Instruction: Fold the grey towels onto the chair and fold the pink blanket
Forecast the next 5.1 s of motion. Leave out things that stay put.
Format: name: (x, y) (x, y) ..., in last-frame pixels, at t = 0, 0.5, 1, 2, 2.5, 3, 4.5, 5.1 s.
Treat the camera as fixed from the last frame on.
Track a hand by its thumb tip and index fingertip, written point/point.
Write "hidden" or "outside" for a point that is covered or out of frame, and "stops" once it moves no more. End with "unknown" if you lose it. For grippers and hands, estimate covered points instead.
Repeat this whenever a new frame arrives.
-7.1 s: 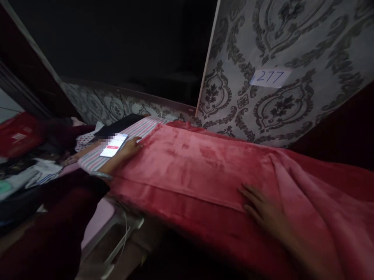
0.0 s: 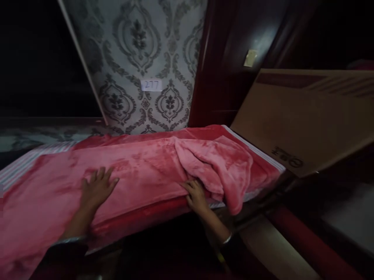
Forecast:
pink fleece blanket: (137, 173) (142, 170) (143, 168) (127, 177) (127, 179) (130, 177) (121, 186) (121, 186)
right hand: (189, 195)/(178, 183) (248, 173)/(245, 167) (242, 165)/(244, 159) (161, 213)/(151, 211) (225, 213)/(222, 210) unknown

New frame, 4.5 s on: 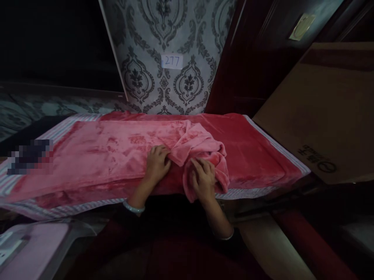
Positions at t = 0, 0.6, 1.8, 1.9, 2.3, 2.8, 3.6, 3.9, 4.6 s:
left hand: (169, 160)/(172, 154) (174, 157)/(175, 160) (167, 167)/(172, 159) (165, 170)/(170, 163) (147, 153)/(146, 149) (154, 165)/(155, 154) (150, 154)/(150, 147) (163, 165)/(162, 158) (156, 159)/(157, 159)
right hand: (195, 171)/(191, 160) (195, 169)/(189, 165) (234, 130)/(235, 126) (247, 129)/(247, 127) (262, 132)/(259, 135) (245, 145)/(245, 147) (239, 152)/(241, 154) (240, 153)/(240, 155) (250, 152)/(252, 153)

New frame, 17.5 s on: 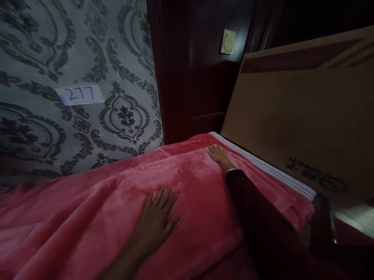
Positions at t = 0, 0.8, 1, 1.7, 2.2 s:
pink fleece blanket: (120, 218) (125, 226) (128, 224) (131, 221) (133, 214)
left hand: (175, 216)/(179, 195) (142, 170)/(138, 173) (141, 171)/(137, 174) (135, 166)/(134, 167) (138, 168)/(136, 169)
right hand: (207, 150)/(207, 146) (217, 147)/(220, 148) (217, 145)/(218, 144) stops

